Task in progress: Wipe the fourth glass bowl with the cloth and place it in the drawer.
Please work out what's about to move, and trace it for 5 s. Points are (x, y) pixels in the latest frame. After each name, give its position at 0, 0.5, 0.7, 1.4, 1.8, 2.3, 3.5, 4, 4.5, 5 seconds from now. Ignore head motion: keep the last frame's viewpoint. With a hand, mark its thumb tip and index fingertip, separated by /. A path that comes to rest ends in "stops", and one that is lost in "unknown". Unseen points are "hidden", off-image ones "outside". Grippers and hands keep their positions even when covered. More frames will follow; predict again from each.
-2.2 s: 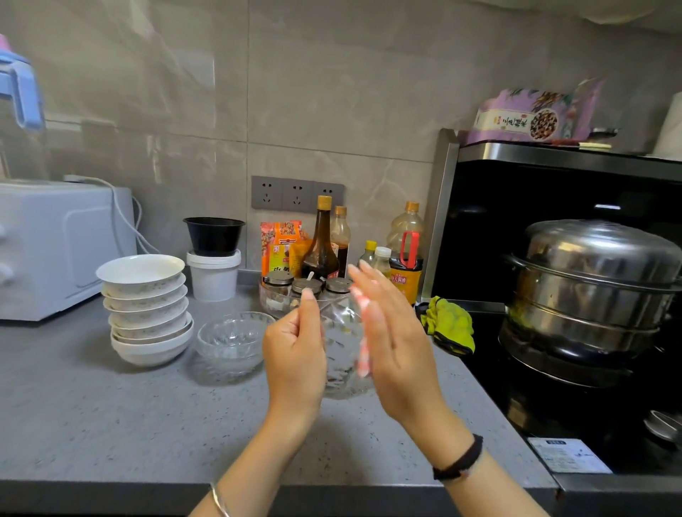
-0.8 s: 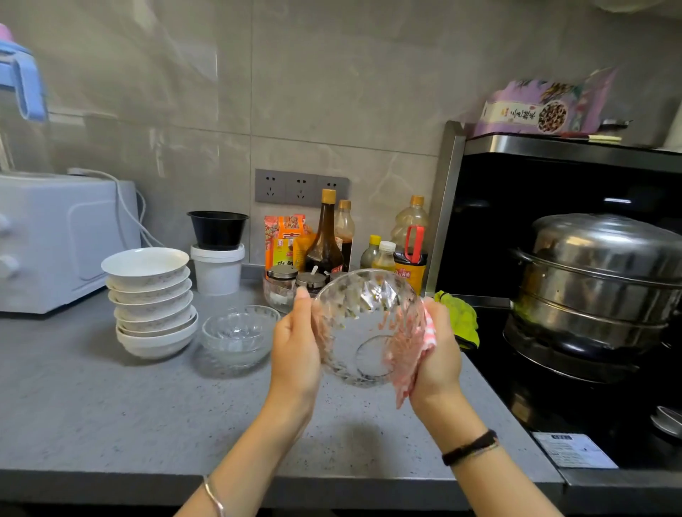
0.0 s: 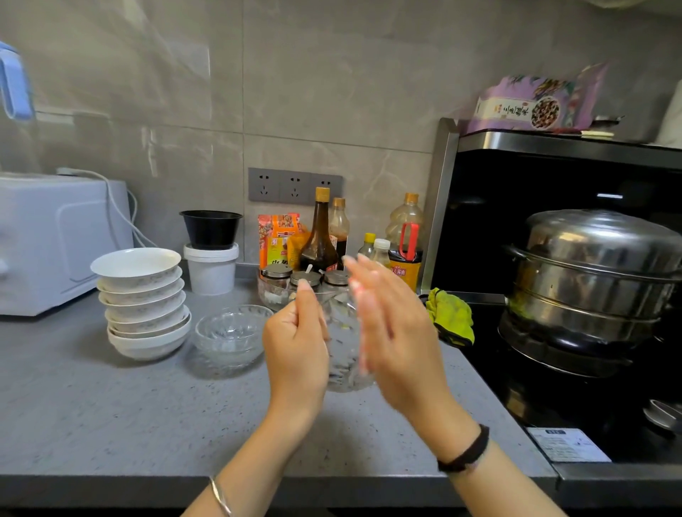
patterned clear glass bowl: (343, 340) (348, 338) (359, 333) (371, 356) (363, 341) (356, 339) (362, 355) (345, 348) (334, 351) (359, 350)
pink and white striped cloth: (363, 346) (375, 345) (406, 338) (397, 332) (400, 326) (385, 323) (395, 332) (367, 337) (388, 347) (407, 357)
left hand: (305, 281)/(327, 333) (305, 278)/(321, 333) (298, 278)/(310, 338) (338, 282)/(337, 345) (322, 285)/(338, 346) (315, 282)/(325, 338) (333, 288)/(329, 350) (313, 293)/(322, 348) (313, 293)/(330, 344) (309, 299)/(334, 316)
right hand: (361, 289)/(340, 256) (368, 283)/(341, 266) (400, 280)/(363, 287) (397, 281)/(370, 325) (403, 288)/(379, 259) (395, 281)/(369, 257) (393, 287)/(365, 320) (372, 297)/(352, 263) (347, 305)/(328, 272) (403, 296)/(390, 334)

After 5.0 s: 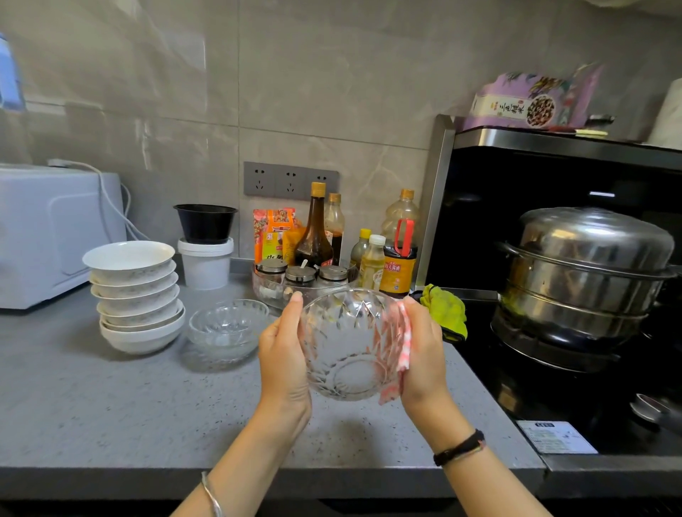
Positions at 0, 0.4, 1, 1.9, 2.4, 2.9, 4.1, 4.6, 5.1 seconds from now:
patterned clear glass bowl: (353, 343) (365, 354) (348, 338) (344, 338) (360, 334) (357, 359) (344, 373) (341, 372) (349, 378)
pink and white striped cloth: (400, 350) (398, 346) (380, 322) (382, 325) (417, 338) (397, 375) (323, 406) (330, 394) (368, 386)
left hand: (304, 292)/(328, 310) (343, 280)/(340, 340) (304, 286)/(314, 333) (292, 293)/(314, 328) (300, 311)/(336, 312) (336, 331)/(371, 353) (309, 367)/(324, 351) (313, 354)/(326, 333) (327, 352)/(336, 340)
right hand: (397, 290)/(383, 327) (386, 295)/(393, 338) (385, 290)/(364, 279) (395, 287)/(366, 270) (428, 292)/(402, 313) (404, 313)/(390, 358) (326, 486)/(295, 416) (346, 479)/(322, 402) (384, 430)/(358, 393)

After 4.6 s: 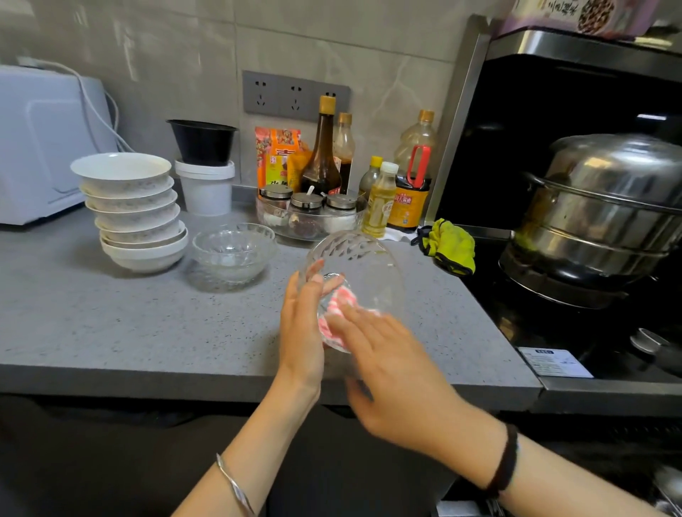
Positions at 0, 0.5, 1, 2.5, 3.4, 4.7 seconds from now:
patterned clear glass bowl: (354, 288) (360, 296) (361, 288) (346, 292) (353, 294) (332, 291)
pink and white striped cloth: (339, 312) (377, 308) (342, 320) (355, 309) (366, 301) (350, 312)
left hand: (325, 267)/(339, 250) (339, 269)/(347, 260) (336, 272)/(344, 255) (324, 274)/(336, 255) (329, 278)/(343, 251) (308, 264)/(321, 247)
right hand: (353, 387)/(331, 319) (390, 348)/(367, 314) (350, 354)/(329, 315) (375, 358)/(338, 317) (369, 330)/(354, 301) (368, 333)/(341, 303)

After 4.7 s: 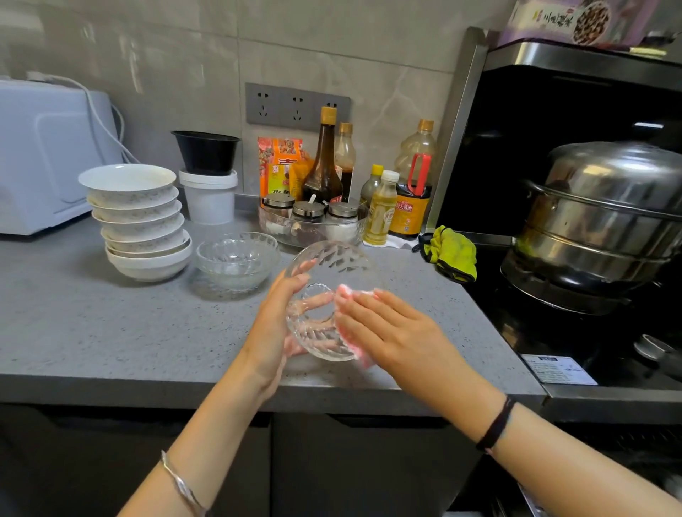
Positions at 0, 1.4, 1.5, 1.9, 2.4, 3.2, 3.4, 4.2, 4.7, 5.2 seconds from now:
patterned clear glass bowl: (336, 300) (344, 296) (345, 290) (346, 284) (345, 282) (340, 286) (352, 284) (357, 296) (370, 323) (341, 303)
pink and white striped cloth: (353, 320) (365, 292) (360, 296) (319, 323) (346, 310) (347, 310) (317, 326) (341, 324) (402, 305) (430, 268)
left hand: (311, 273)/(324, 256) (331, 278)/(342, 259) (333, 275)/(342, 258) (335, 280)/(334, 253) (331, 269)/(338, 253) (316, 262)/(339, 253) (320, 266)/(347, 264) (317, 263)/(353, 277) (334, 280)/(363, 285) (297, 248)/(318, 275)
right hand: (371, 342)/(344, 312) (369, 337)/(352, 296) (360, 335)/(343, 306) (326, 345)/(306, 312) (339, 343)/(331, 322) (353, 375)/(338, 297) (312, 399)/(308, 298) (344, 365)/(326, 337) (387, 333)/(374, 297) (436, 246)/(401, 229)

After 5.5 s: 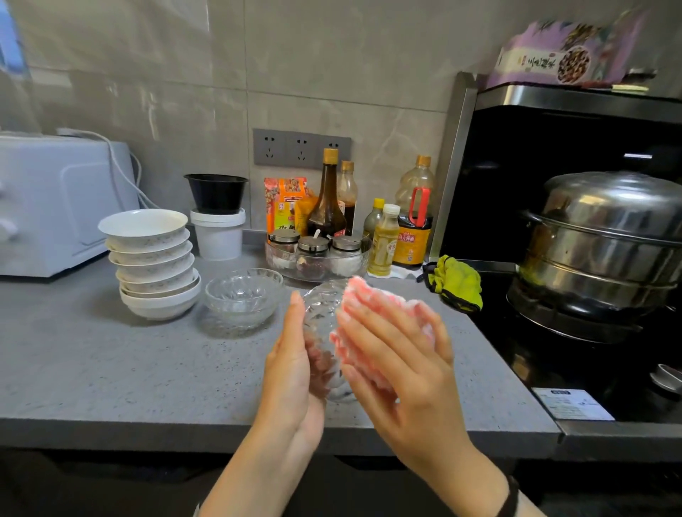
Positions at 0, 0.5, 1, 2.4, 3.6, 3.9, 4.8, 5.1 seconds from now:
patterned clear glass bowl: (332, 336) (342, 334) (343, 326) (346, 341) (375, 365) (559, 456) outside outside
pink and white striped cloth: (375, 328) (350, 316) (373, 327) (370, 318) (389, 368) stops
left hand: (305, 292)/(344, 305) (324, 286)/(369, 300) (304, 276)/(344, 293) (299, 297)/(320, 310) (356, 322)/(365, 323) (522, 393)/(554, 409) outside outside/(614, 512)
right hand: (345, 355)/(343, 303) (341, 322)/(337, 270) (373, 323)/(367, 271) (363, 286)/(336, 277) (431, 333)/(399, 323) (625, 447)/(550, 423) outside outside

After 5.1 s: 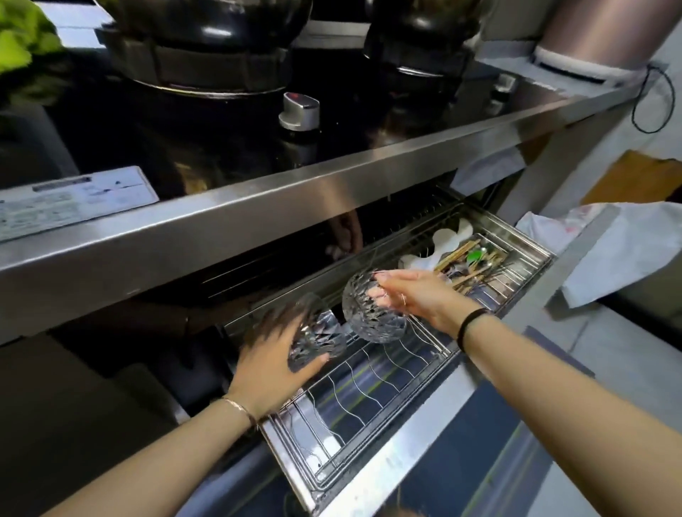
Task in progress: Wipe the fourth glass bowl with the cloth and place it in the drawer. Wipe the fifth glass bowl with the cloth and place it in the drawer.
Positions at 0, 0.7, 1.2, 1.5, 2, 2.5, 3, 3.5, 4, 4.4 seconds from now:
patterned clear glass bowl: (375, 306) (339, 322) (334, 322) (337, 321) (360, 328) (360, 328) hidden hidden hidden hidden
left hand: (329, 354)/(304, 303) (324, 354)/(303, 309) (325, 353)/(303, 309) (324, 353)/(303, 309) (337, 332)/(338, 315) unknown
right hand: (377, 281)/(371, 280) (341, 294)/(333, 290) (336, 305)/(333, 306) (348, 306)/(352, 309) (394, 283)/(402, 254) outside unknown

